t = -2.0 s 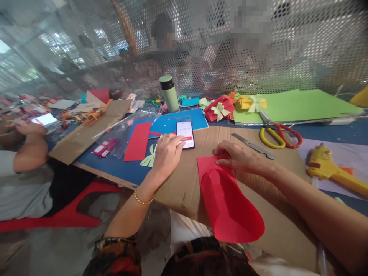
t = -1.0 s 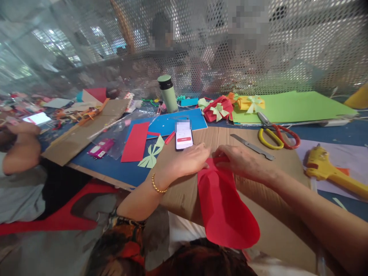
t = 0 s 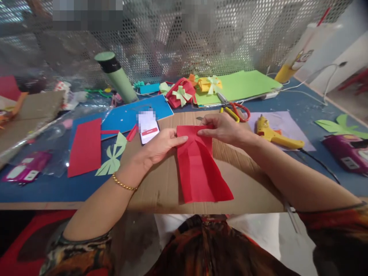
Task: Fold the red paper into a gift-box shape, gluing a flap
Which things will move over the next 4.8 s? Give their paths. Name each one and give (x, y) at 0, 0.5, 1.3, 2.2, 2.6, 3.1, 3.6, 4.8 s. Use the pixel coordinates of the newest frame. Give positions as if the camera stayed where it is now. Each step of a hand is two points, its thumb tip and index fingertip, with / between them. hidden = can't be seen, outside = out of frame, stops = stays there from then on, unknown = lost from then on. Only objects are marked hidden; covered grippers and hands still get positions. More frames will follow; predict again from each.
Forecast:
large creased red paper sheet: (199, 166) (199, 171) (201, 177) (199, 175) (199, 176) (199, 176) (199, 177) (200, 179)
left hand: (198, 140)/(192, 140) (200, 151)/(191, 147) (194, 151)/(193, 149) (197, 154)/(193, 149) (196, 154)/(194, 148) (195, 154)/(193, 152) (196, 154)/(194, 150) (200, 154)/(196, 132)
right hand: (196, 133)/(202, 132) (197, 136)/(200, 136) (195, 146)/(193, 138) (197, 145)/(190, 131) (197, 144)/(190, 135) (197, 146)/(191, 135) (197, 146)/(198, 142) (197, 148)/(198, 148)

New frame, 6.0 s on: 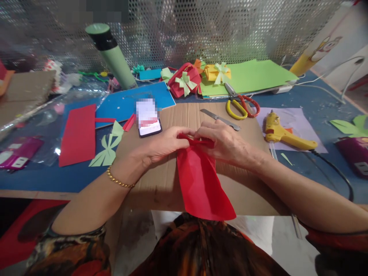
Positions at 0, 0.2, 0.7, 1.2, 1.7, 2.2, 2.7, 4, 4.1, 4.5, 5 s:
large creased red paper sheet: (201, 179) (200, 180) (198, 182) (198, 183) (195, 183) (193, 184) (191, 184) (184, 187) (184, 186) (179, 188) (184, 162)
left hand: (192, 150)/(204, 140) (192, 152)/(204, 146) (200, 157)/(210, 146) (205, 132)/(207, 141) (199, 160)/(209, 144) (186, 161)/(203, 150) (181, 161)/(209, 147) (196, 158)/(206, 148) (193, 162)/(204, 150) (187, 160)/(197, 152) (178, 140)/(196, 125)
right hand: (197, 141)/(193, 143) (198, 142)/(196, 146) (197, 144)/(193, 147) (196, 146)/(192, 149) (195, 148)/(195, 153) (196, 148)/(196, 153) (197, 147)/(195, 153) (195, 158)/(192, 162) (196, 162)/(189, 164) (197, 176)/(188, 165) (202, 125)/(199, 128)

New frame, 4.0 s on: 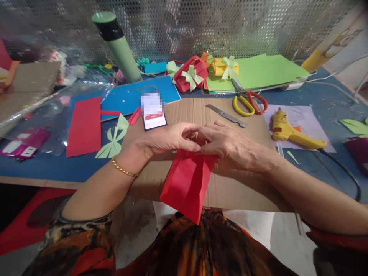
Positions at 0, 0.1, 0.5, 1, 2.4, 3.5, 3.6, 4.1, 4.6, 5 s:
large creased red paper sheet: (189, 180) (189, 180) (184, 182) (189, 156) (194, 152) (192, 156) (193, 157) (194, 160) (194, 161) (197, 158)
left hand: (202, 152)/(211, 143) (198, 156)/(210, 145) (192, 154)/(202, 147) (184, 135)/(202, 120) (185, 131)/(202, 125) (183, 134)/(197, 140) (183, 135)/(197, 141) (187, 137)/(202, 129) (191, 137)/(191, 144) (185, 133)/(188, 138)
right hand: (200, 153)/(197, 157) (201, 157)/(194, 159) (201, 171)/(192, 160) (209, 119)/(206, 122) (207, 132)/(199, 135) (209, 125)/(199, 125) (203, 129)/(198, 129) (205, 139)/(210, 141) (205, 141)/(210, 143) (212, 143)/(205, 139)

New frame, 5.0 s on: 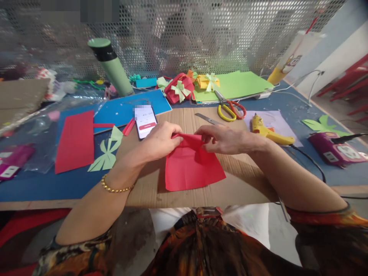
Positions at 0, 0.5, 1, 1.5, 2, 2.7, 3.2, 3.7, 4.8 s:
large creased red paper sheet: (191, 163) (188, 167) (187, 167) (187, 167) (186, 175) (189, 180) (180, 175) (176, 169) (180, 167)
left hand: (178, 140)/(181, 144) (181, 142)/(182, 148) (179, 144)/(179, 149) (178, 143)/(181, 146) (184, 152)/(187, 156) (176, 172)/(186, 154) (168, 159)/(185, 135) (170, 157)/(174, 140) (172, 157)/(170, 161)
right hand: (203, 147)/(197, 144) (205, 145)/(204, 149) (204, 145)/(200, 151) (198, 138)/(192, 142) (200, 151)/(199, 156) (197, 156)/(199, 160) (198, 153)/(199, 157) (195, 153)/(196, 155) (196, 153)/(206, 152)

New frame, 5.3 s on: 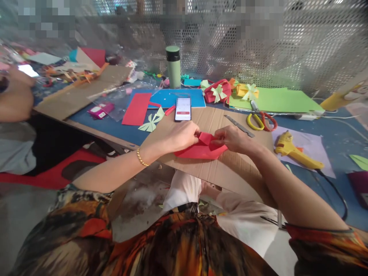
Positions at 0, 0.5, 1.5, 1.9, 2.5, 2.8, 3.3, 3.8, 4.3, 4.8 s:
left hand: (195, 139)/(194, 143) (195, 141)/(192, 147) (194, 137)/(194, 141) (195, 141)/(194, 145) (195, 137)/(197, 139) (192, 138)/(202, 132) (190, 137)/(202, 138) (201, 140)/(201, 142) (195, 141)/(197, 141) (195, 138)/(199, 140)
right hand: (213, 142)/(222, 144) (214, 143)/(223, 144) (214, 143)/(222, 145) (214, 143)/(223, 144) (214, 143)/(221, 146) (216, 143)/(219, 146) (217, 140)/(216, 146) (216, 140)/(218, 148) (213, 140)/(216, 147) (204, 137)/(209, 141)

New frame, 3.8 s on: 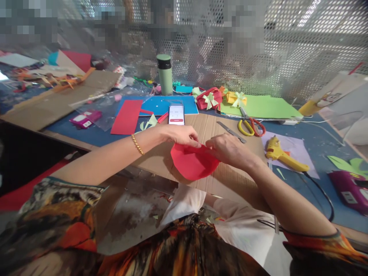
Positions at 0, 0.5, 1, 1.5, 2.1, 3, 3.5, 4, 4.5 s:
left hand: (197, 148)/(197, 149) (190, 149)/(192, 149) (190, 146)/(194, 147) (182, 146)/(181, 143) (185, 146)/(183, 141) (188, 146)/(184, 144) (184, 145)/(185, 144) stops
right hand: (211, 148)/(213, 155) (208, 148)/(211, 154) (199, 145)/(204, 149) (200, 145)/(201, 149) (193, 144)/(198, 149) (190, 142)/(197, 147) (191, 143)/(197, 147) (191, 141)/(197, 142) (193, 144)/(194, 143)

